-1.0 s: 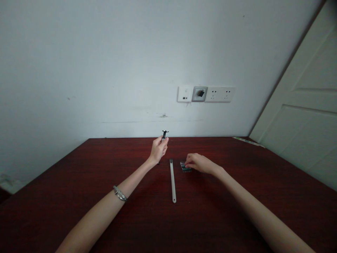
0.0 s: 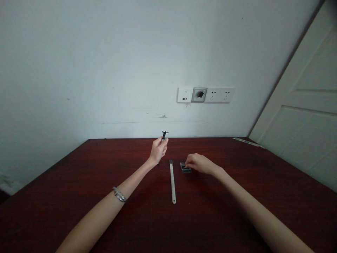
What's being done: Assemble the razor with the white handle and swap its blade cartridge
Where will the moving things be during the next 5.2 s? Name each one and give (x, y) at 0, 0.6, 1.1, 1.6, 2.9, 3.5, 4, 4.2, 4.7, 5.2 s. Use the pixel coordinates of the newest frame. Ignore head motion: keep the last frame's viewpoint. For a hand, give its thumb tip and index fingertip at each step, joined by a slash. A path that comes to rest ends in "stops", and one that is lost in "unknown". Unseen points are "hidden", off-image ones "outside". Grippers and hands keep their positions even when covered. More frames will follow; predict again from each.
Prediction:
black and gray razor handle: (163, 141) (162, 141) (161, 139) (160, 139) (163, 141) (170, 149) (173, 150) stops
black and green blade cartridge: (184, 165) (184, 164) (181, 155) (177, 145) (178, 137) (175, 134) (173, 135) stops
left hand: (169, 139)/(164, 145) (169, 139)/(164, 144) (168, 137)/(163, 143) (166, 136)/(164, 142) (164, 136)/(168, 140) (175, 145)/(174, 148) (175, 147)/(178, 150) stops
right hand: (187, 165)/(186, 168) (188, 163)/(186, 166) (183, 154)/(181, 156) (178, 145)/(178, 145) (181, 139)/(180, 137) (180, 136)/(178, 134) (178, 137)/(175, 134) stops

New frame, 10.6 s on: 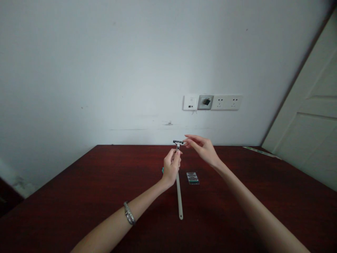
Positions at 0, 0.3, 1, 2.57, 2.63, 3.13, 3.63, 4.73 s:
black and gray razor handle: (177, 154) (175, 151) (172, 150) (180, 157) (180, 157) (180, 167) hidden (170, 185)
black and green blade cartridge: (179, 142) (176, 139) (172, 136) (179, 142) (179, 142) (180, 153) hidden (170, 171)
left hand: (180, 151)/(182, 155) (176, 148)/(180, 150) (177, 145)/(173, 145) (185, 152)/(180, 152) (185, 152)/(179, 152) (169, 150)/(167, 149) (160, 150)/(159, 152) (158, 151)/(157, 153)
right hand: (188, 140)/(184, 136) (195, 136)/(192, 134) (189, 149)/(187, 147) (181, 167)/(184, 171) (181, 167)/(184, 171) (179, 175)/(183, 179) unknown

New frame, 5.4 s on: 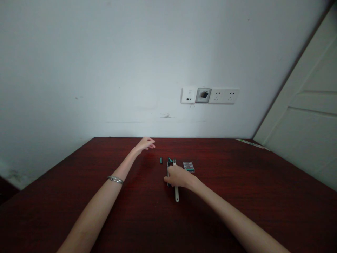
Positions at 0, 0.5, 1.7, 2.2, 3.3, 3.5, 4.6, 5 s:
black and green blade cartridge: (161, 161) (161, 161) (160, 160) (161, 160) (177, 147) (179, 147) (183, 147) (182, 148)
left hand: (155, 142)/(155, 144) (155, 154)/(155, 152) (160, 164)/(161, 160) (160, 164)/(160, 160) (176, 152)/(178, 144) (178, 153)/(180, 145) (180, 147)/(180, 148) (181, 148)/(181, 149)
right hand: (167, 178)/(169, 181) (184, 151)/(190, 159) (189, 155)/(194, 162) (190, 156)/(194, 162) (184, 147)/(183, 146) (182, 149)/(181, 148) (187, 148)/(186, 148) (185, 151)/(182, 142)

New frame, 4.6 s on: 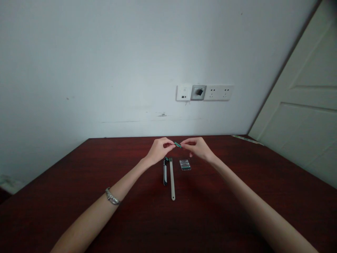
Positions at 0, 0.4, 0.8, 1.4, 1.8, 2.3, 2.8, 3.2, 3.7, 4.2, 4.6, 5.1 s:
black and green blade cartridge: (178, 145) (177, 146) (177, 146) (178, 145) (177, 153) (177, 158) (188, 159) (186, 164) stops
left hand: (174, 146)/(175, 146) (176, 146)/(176, 148) (176, 145)/(176, 148) (177, 146)/(177, 147) (178, 152)/(177, 154) (177, 157)/(178, 158) (168, 146)/(168, 147) (167, 146)/(167, 148) (167, 147)/(167, 148) (167, 147)/(167, 149) (167, 147)/(167, 150) (167, 158)/(165, 159)
right hand: (182, 145)/(181, 146) (180, 149)/(177, 140) (179, 150)/(175, 142) (177, 150)/(177, 141) (181, 148)/(181, 151) (182, 156)/(181, 159) (193, 157)/(193, 160) (191, 161)/(190, 163) (191, 162)/(190, 165) (191, 162)/(190, 165) (190, 159)/(189, 161) (188, 154)/(188, 157)

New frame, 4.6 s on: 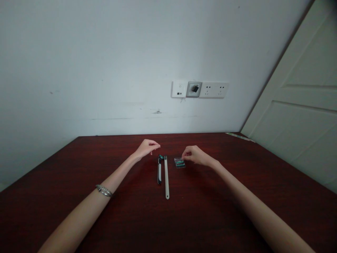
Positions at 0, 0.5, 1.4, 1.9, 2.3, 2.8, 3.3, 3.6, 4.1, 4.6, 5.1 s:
black and gray razor handle: (160, 171) (160, 171) (159, 173) (162, 159) (174, 155) (199, 159) (237, 169) (240, 174) (244, 178) (251, 182) (251, 182)
black and green blade cartridge: (162, 157) (162, 157) (161, 160) (161, 144) (172, 138) (195, 139) (229, 153) (231, 159) (234, 162) (239, 165) (239, 165)
long white handle: (166, 178) (166, 178) (166, 178) (166, 178) (166, 178) (166, 178) (166, 178) (166, 178) (166, 179) (166, 177) (172, 168)
left hand: (160, 146)/(160, 148) (160, 157)/(158, 158) (160, 169)/(156, 170) (163, 153)/(158, 160) (175, 148)/(170, 156) (193, 153)/(187, 160) (170, 174)/(165, 177) (170, 173)/(163, 174) (171, 174)/(163, 176) (168, 175)/(164, 172) (173, 165)/(170, 164)
right hand: (184, 157)/(183, 159) (182, 153)/(181, 155) (178, 156)/(178, 160) (173, 154)/(178, 163) (173, 160)/(180, 168) (196, 164)/(201, 171) (236, 171)/(241, 177) (237, 175)/(244, 181) (236, 174)/(246, 182) (231, 171)/(236, 180) (194, 186)/(202, 191)

